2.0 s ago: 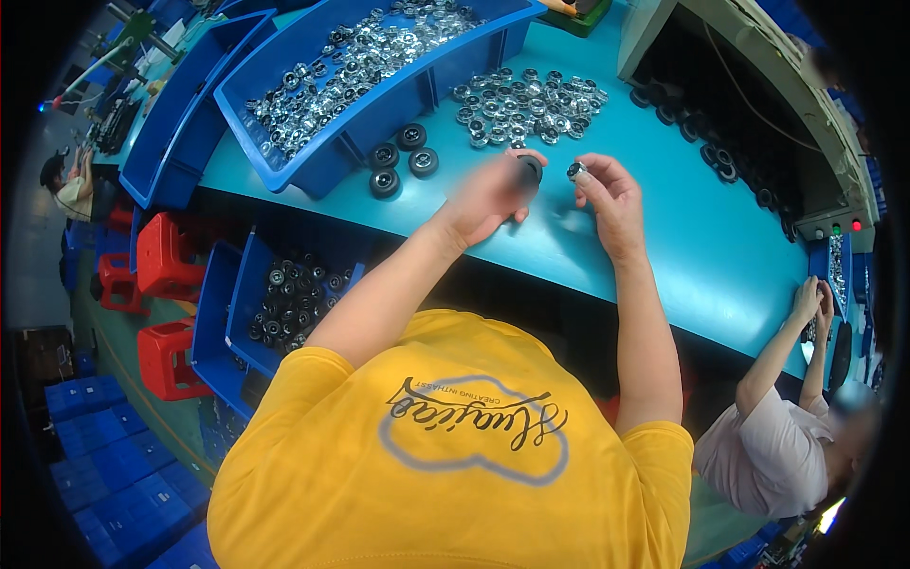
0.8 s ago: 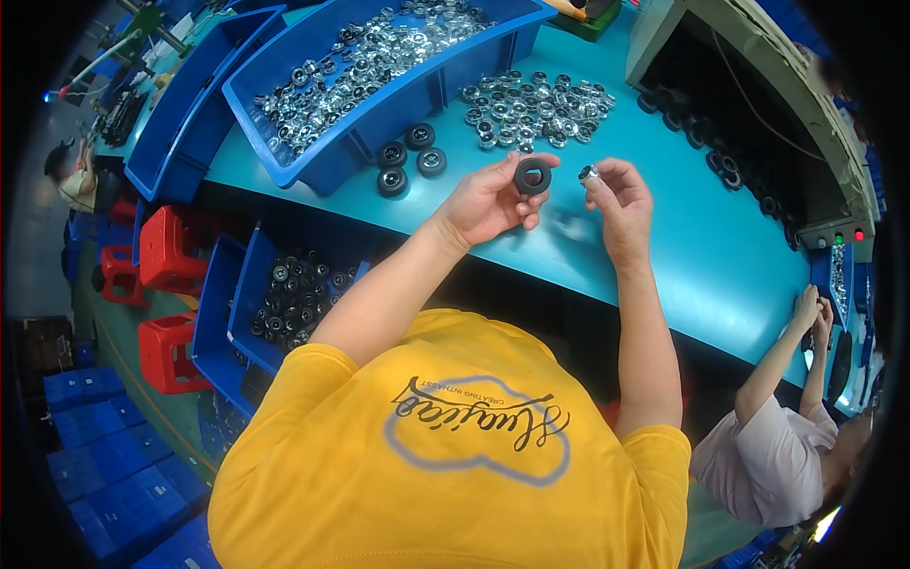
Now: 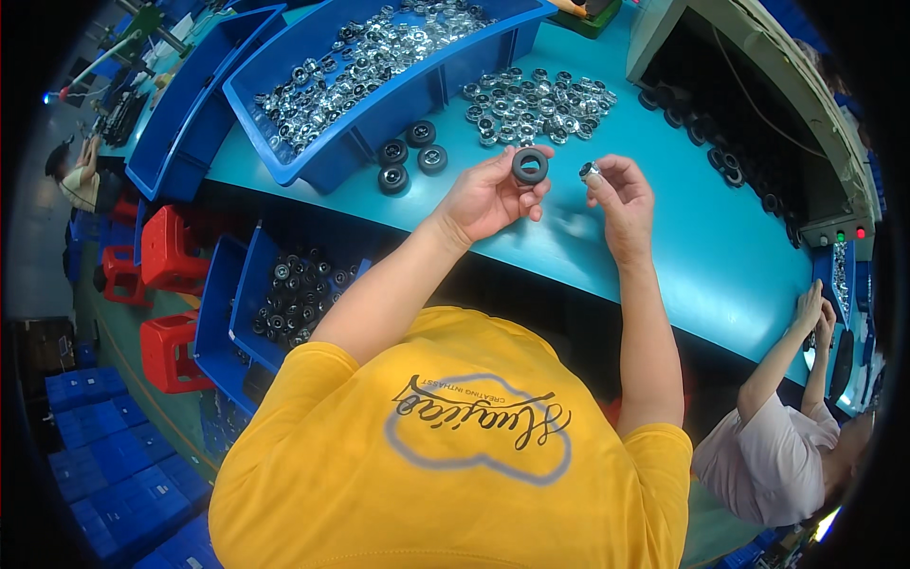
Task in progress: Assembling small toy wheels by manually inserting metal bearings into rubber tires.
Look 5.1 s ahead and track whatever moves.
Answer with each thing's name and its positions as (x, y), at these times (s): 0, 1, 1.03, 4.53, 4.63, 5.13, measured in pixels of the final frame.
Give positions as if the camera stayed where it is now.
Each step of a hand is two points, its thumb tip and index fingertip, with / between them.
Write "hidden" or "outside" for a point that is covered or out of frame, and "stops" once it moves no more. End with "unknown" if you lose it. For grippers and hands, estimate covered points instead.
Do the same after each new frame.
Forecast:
left hand: (508, 145)/(549, 156) (514, 148)/(549, 150) (514, 148)/(549, 150) (540, 194)/(545, 147) (541, 195)/(546, 147) (548, 196)/(543, 154)

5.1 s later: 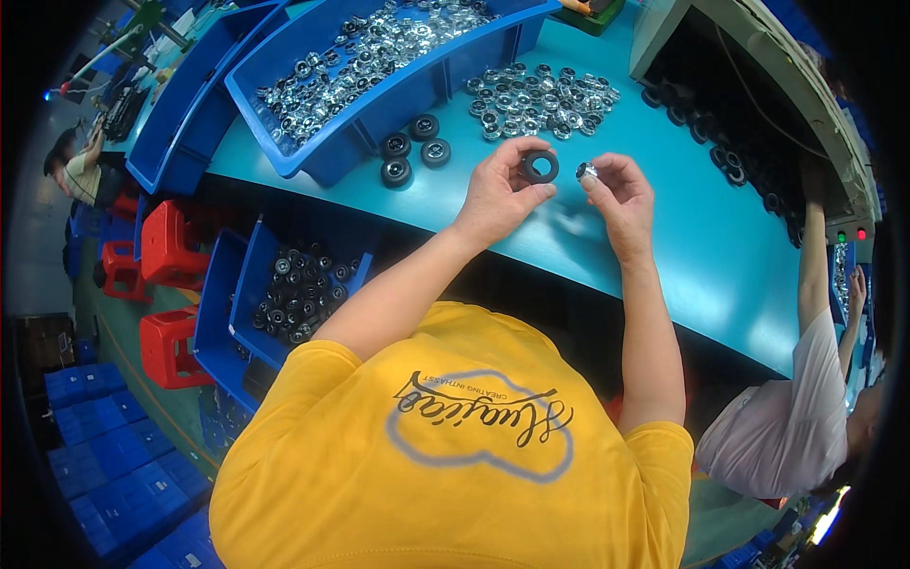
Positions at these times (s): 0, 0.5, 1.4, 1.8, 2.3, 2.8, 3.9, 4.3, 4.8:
black rubber tire: (540, 166) (552, 166) (540, 172) (540, 173) (549, 184) (537, 174) (555, 179) (557, 183) (559, 190)
shiny metal bearing hub: (586, 172) (561, 175) (547, 178) hidden hidden hidden (554, 182) (557, 186) (559, 192)
left hand: (552, 191)/(547, 148) (546, 168)/(557, 155) (542, 165)/(561, 174) (544, 173)/(557, 166) (552, 188)/(562, 175) (542, 174)/(550, 167) (558, 196)/(569, 164) (555, 204)/(559, 166) (553, 204)/(559, 174)
right hand: (583, 182)/(592, 164) (554, 189)/(570, 172) (547, 197)/(561, 168) (551, 181)/(555, 154) (557, 183)/(556, 163) (554, 176)/(544, 155) (556, 182)/(560, 158) (556, 183)/(557, 165) (557, 186)/(558, 176)

